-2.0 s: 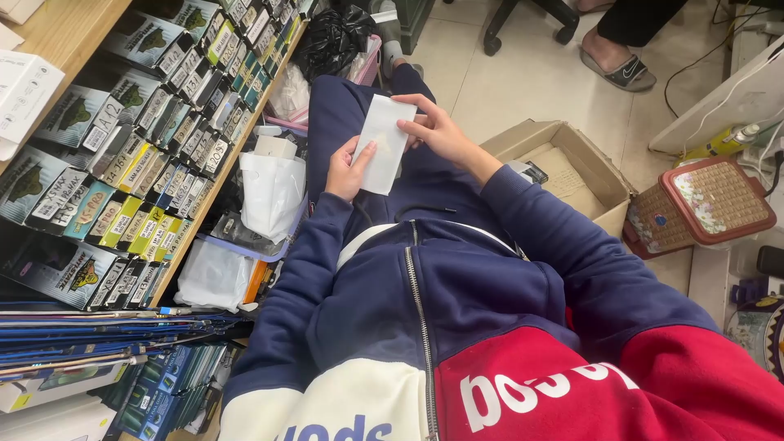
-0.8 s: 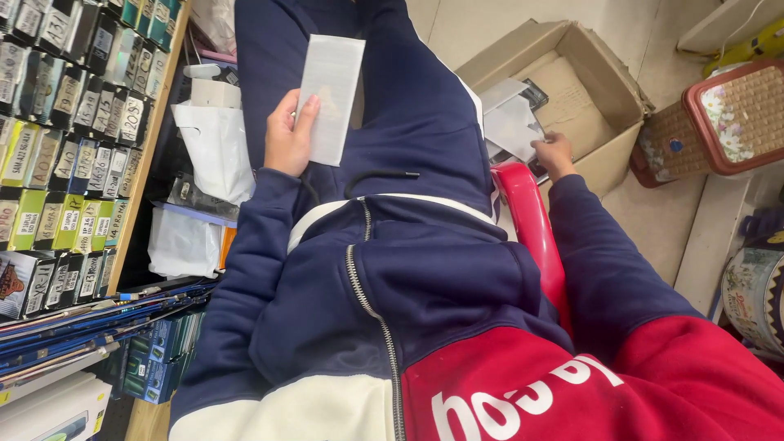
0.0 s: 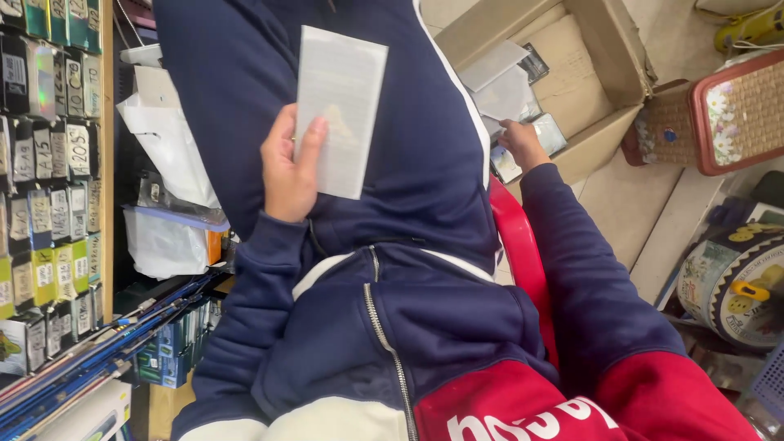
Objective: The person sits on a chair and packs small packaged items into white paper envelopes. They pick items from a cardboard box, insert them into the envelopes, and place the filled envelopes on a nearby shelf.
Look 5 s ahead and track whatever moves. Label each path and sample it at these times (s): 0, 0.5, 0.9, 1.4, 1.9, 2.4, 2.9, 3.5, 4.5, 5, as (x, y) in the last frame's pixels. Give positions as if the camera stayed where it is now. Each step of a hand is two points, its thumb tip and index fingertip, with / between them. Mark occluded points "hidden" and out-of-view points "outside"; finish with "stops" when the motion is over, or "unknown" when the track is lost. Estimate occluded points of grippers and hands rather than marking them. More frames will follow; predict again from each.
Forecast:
single white paper sleeve: (339, 111) (360, 92) (360, 85) (360, 85) (360, 90) (357, 88) (356, 89) (342, 96) hidden hidden
stack of white paper sleeves: (500, 89) (509, 58) (508, 57) (510, 61) (513, 52) (512, 47) (515, 60) (513, 41) (308, 267) (286, 348)
left hand: (321, 116)/(324, 110) (342, 94)/(345, 102) (343, 83)/(348, 97) (344, 84)/(348, 96) (338, 87)/(350, 98) (336, 85)/(346, 99) (335, 86)/(343, 101) (324, 97)/(332, 108) (268, 278)/(314, 223) (276, 328)/(342, 264)
right hand: (499, 119)/(512, 125) (513, 79)/(526, 86) (511, 73)/(528, 87) (517, 49)/(550, 80) (497, 55)/(520, 62) (491, 53)/(512, 68) (495, 61)/(529, 84) (495, 39)/(533, 54) (319, 258)/(319, 191) (317, 329)/(278, 199)

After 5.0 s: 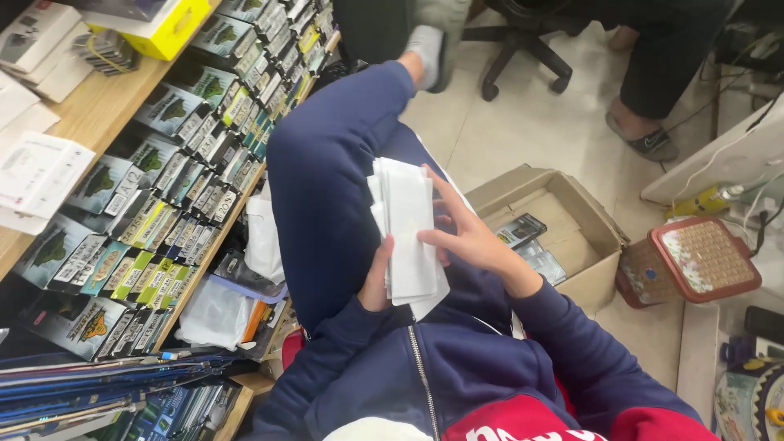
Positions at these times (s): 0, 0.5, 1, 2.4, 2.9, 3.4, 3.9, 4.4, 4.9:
stack of white paper sleeves: (408, 233) (442, 239) (412, 222) (429, 227) (409, 228) (337, 221) (288, 212) (260, 225) (280, 219)
silver and black screen protector box: (519, 232) (519, 232) (519, 232) (540, 209) (516, 72) (429, 108) (414, 197) (407, 222) (386, 233)
left hand: (398, 231)/(432, 224) (462, 271)/(423, 173) (426, 218)/(405, 151) (450, 234)/(435, 168) (431, 227)/(390, 162) (332, 214)/(301, 166) (275, 208)/(264, 172) (231, 225)/(227, 172) (245, 214)/(254, 177)
right hand: (422, 236)/(428, 165) (424, 231)/(442, 154) (529, 136)/(511, 123) (540, 211)/(541, 211) (526, 101)/(538, 83) (402, 198)/(392, 187) (372, 230)/(370, 209) (374, 257)/(347, 217) (351, 279)/(345, 215)

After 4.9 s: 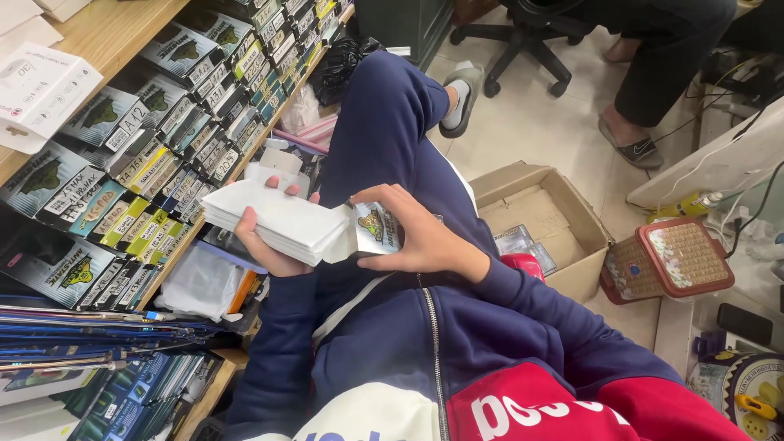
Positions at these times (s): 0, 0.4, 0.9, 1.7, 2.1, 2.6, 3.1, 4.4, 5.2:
stack of white paper sleeves: (276, 220) (273, 215) (288, 217) (285, 210) (284, 210) (274, 211) (280, 211) (295, 214) (379, 222)
left hand: (244, 210)/(246, 183) (260, 204)/(234, 178) (296, 207)/(238, 177) (323, 217)/(243, 165) (329, 228)/(245, 161) (317, 220)/(230, 173) (318, 218)/(240, 173) (343, 213)/(235, 191) (354, 222)/(334, 172)
right hand: (360, 268)/(350, 202) (353, 277)/(341, 208) (351, 274)/(341, 211) (351, 266)/(343, 208) (350, 273)/(340, 207) (349, 261)/(344, 196) (348, 267)/(341, 199) (354, 252)/(346, 196) (353, 245)/(353, 194)

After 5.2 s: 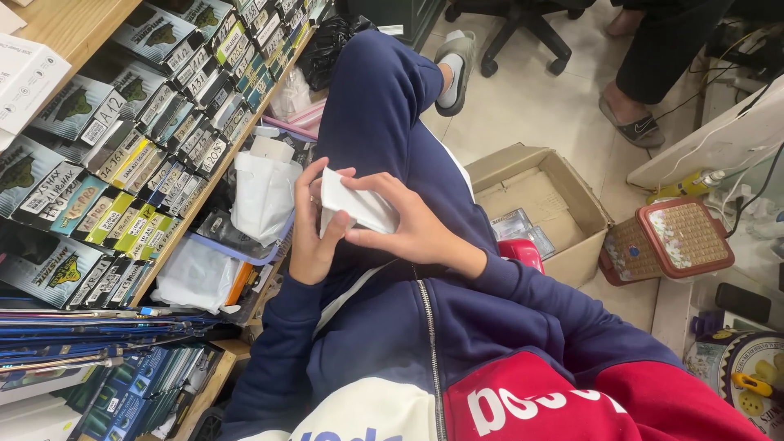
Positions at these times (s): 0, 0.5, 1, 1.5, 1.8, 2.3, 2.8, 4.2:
single white paper sleeve: (343, 202) (263, 200) (270, 202) (270, 202) (269, 213) (279, 215) (274, 212) (254, 240)
silver and black screen protector box: (387, 218) (370, 213) (369, 215) (371, 216) (373, 222) (375, 223) (368, 227) (384, 219)
left hand: (347, 214)/(325, 161) (194, 214)/(184, 171) (218, 202)/(201, 165) (204, 209)/(202, 165) (199, 226)/(191, 167) (206, 227)/(210, 164) (232, 218)/(198, 162) (168, 247)/(197, 176)
right hand: (347, 238)/(346, 184) (344, 244)/(346, 173) (343, 247)/(341, 189) (346, 247)/(350, 196) (348, 258)/(351, 202) (352, 264)/(355, 203) (352, 268)/(348, 197) (371, 254)/(375, 197)

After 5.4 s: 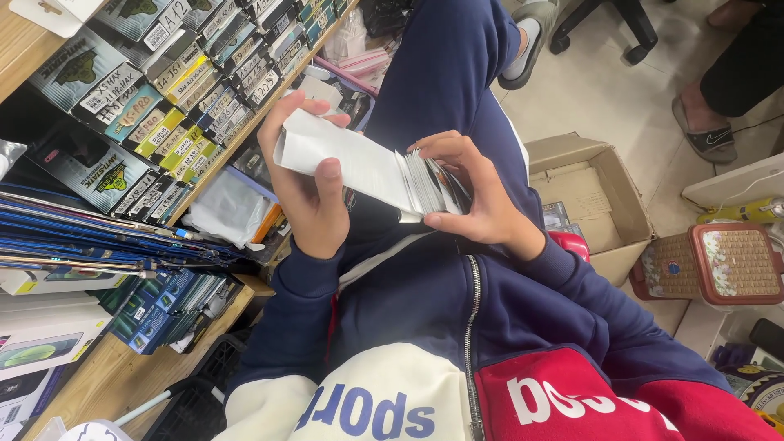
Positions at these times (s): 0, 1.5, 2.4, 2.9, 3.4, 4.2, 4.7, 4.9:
single white paper sleeve: (343, 160) (314, 165) (270, 200) (271, 195) (275, 205) (298, 201) (305, 192) (303, 188)
stack of white paper sleeves: (425, 184) (451, 188) (442, 202) (437, 209) (463, 188) (463, 196) (469, 213) (463, 220)
silver and black screen protector box: (447, 189) (450, 213) (438, 229) (447, 224) (466, 202) (467, 208) (474, 218) (469, 226)
left hand: (328, 159)/(298, 100) (310, 186)/(252, 94) (291, 250)/(150, 143) (288, 251)/(179, 118) (305, 262)/(188, 127) (331, 274)/(214, 127) (329, 254)/(234, 113) (312, 227)/(237, 114)
right hand: (426, 218)/(424, 158) (474, 189)/(439, 173) (422, 234)/(409, 213) (431, 230)/(438, 207) (454, 200)/(470, 177) (472, 211)/(473, 181) (486, 222)/(467, 196) (506, 229)/(463, 203)

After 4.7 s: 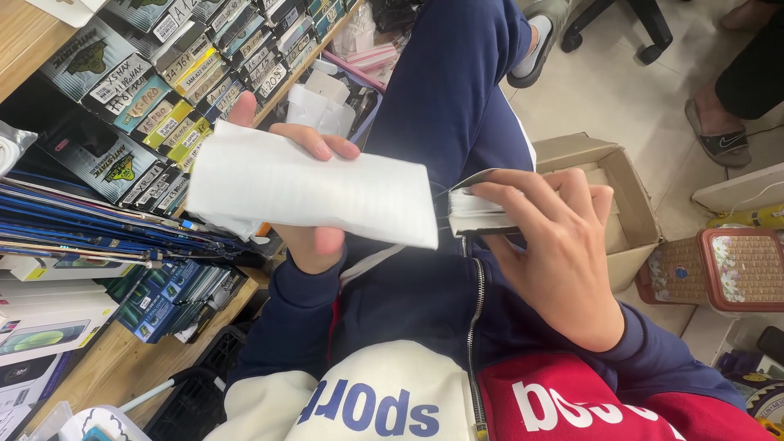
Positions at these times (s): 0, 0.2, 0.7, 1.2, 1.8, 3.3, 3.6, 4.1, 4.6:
single white paper sleeve: (314, 186) (312, 183) (359, 177) (397, 162) (398, 169) (439, 177) (449, 170) (449, 174) hidden
stack of white paper sleeves: (478, 212) (471, 218) (487, 200) (469, 203) (451, 196) (442, 196) (442, 188) stops
silver and black screen protector box: (483, 217) (477, 224) (492, 211) (475, 214) (459, 208) (438, 208) (438, 201) (438, 199) (441, 195)
left hand: (337, 250)/(245, 105) (320, 222)/(248, 106) (337, 188)/(291, 100) (387, 182)/(327, 148) (389, 179)/(400, 180) (423, 180)/(423, 178) (420, 168)/(422, 172) (424, 162)/(424, 172) (428, 157)/(417, 127)
right hand: (495, 221)/(477, 194) (515, 229)/(473, 201) (503, 215)/(472, 187) (466, 197)/(475, 194) (453, 208)/(474, 201) (435, 215)/(447, 189) (437, 212)/(449, 188) stops

